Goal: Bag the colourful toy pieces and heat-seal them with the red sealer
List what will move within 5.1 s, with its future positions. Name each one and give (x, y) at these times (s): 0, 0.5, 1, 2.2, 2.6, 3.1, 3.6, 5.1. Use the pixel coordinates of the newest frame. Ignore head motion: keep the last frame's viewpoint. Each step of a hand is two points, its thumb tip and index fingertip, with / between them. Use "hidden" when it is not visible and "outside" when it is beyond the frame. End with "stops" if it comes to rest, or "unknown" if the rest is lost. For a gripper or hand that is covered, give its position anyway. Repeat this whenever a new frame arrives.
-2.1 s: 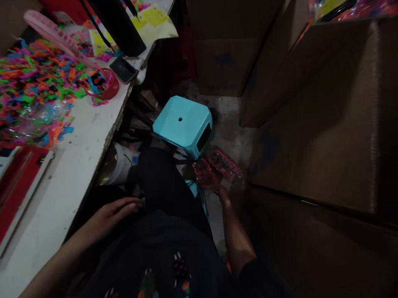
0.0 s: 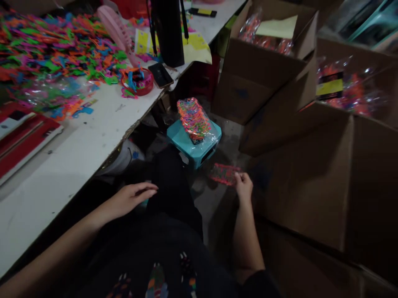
clear bag of colourful toys: (225, 174) (172, 156) (20, 169) outside outside (70, 199) (81, 185) (10, 193)
red heat sealer: (25, 141) (25, 141) (25, 141) (25, 141) (25, 141) (25, 141) (25, 141) outside
left hand: (155, 192)/(158, 190) (17, 197)/outside outside unknown

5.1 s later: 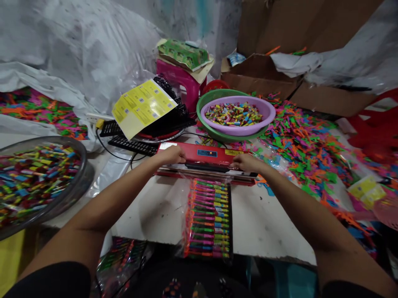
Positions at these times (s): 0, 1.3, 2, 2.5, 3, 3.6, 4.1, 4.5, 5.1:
clear bag of colourful toys: (208, 217) (208, 217) (208, 217) (208, 217) (208, 217) (208, 217) (210, 216) (270, 225) (333, 244)
red heat sealer: (207, 159) (205, 159) (205, 160) (204, 160) (203, 161) (203, 161) (205, 167) stops
left hand: (183, 161)/(184, 159) (184, 155)/(184, 157) (186, 157)/(184, 147) (186, 157)/(184, 143) (185, 157)/(184, 143) (183, 158)/(178, 145) (194, 195)/(204, 201) (266, 225)/(259, 212) (314, 274)/(305, 243)
right hand: (232, 164)/(236, 168) (230, 162)/(232, 167) (234, 162)/(234, 158) (234, 161)/(235, 156) (230, 161)/(231, 162) (237, 153)/(236, 153) unknown

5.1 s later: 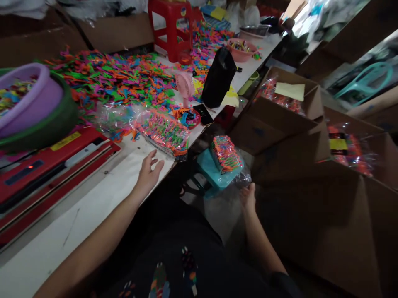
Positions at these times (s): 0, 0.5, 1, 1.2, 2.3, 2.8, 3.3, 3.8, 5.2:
clear bag of colourful toys: (227, 156) (221, 205) hidden hidden hidden hidden hidden hidden hidden
left hand: (163, 161)/(157, 149) (176, 224)/(167, 185) (50, 286)/outside (101, 250)/(32, 268) (77, 265)/(73, 250) (96, 245)/(78, 252) (95, 245)/(75, 251) (97, 241)/(70, 253) (36, 283)/(44, 243)
right hand: (254, 182)/(245, 187) (238, 151)/(228, 149) outside (92, 275)/(66, 280) (106, 221)/(108, 219) (105, 225)/(104, 218) (103, 226)/(100, 214) (110, 225)/(106, 214) (122, 241)/(107, 239)

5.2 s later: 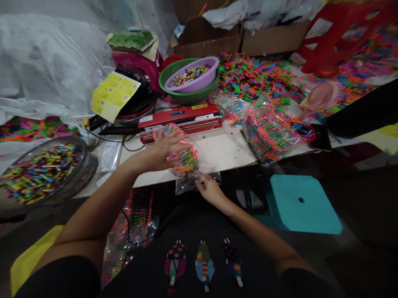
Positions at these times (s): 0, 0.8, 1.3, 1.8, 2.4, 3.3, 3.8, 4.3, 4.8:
left hand: (178, 162)/(188, 147) (171, 165)/(179, 164) (168, 167)/(182, 167) (171, 172)/(187, 167) (199, 173)/(207, 172) (179, 174)/(182, 164) (181, 167)/(185, 164) (181, 170)/(183, 168) (182, 167)/(181, 172)
right hand: (198, 182)/(192, 174) (182, 176)/(181, 175) unknown

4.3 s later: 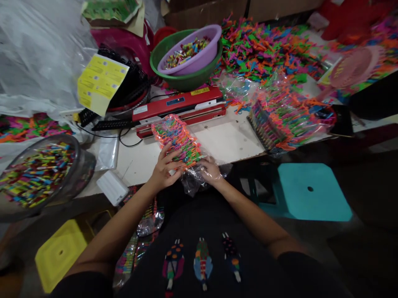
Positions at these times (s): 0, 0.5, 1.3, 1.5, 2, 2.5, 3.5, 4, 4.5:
left hand: (183, 167)/(184, 165) (183, 164)/(182, 169) (180, 166)/(191, 154) (179, 167)/(193, 154) (184, 166)/(193, 152) (186, 169)/(185, 167) (186, 167)/(184, 168) (184, 168)/(182, 171) (182, 171)/(180, 174)
right hand: (202, 168)/(195, 164) (199, 160)/(198, 160) (197, 162)/(199, 164) (197, 161)/(202, 159) (198, 160)/(199, 157) (194, 159)/(199, 154) (194, 159)/(197, 156) (198, 161)/(198, 159) (198, 163)/(199, 161)

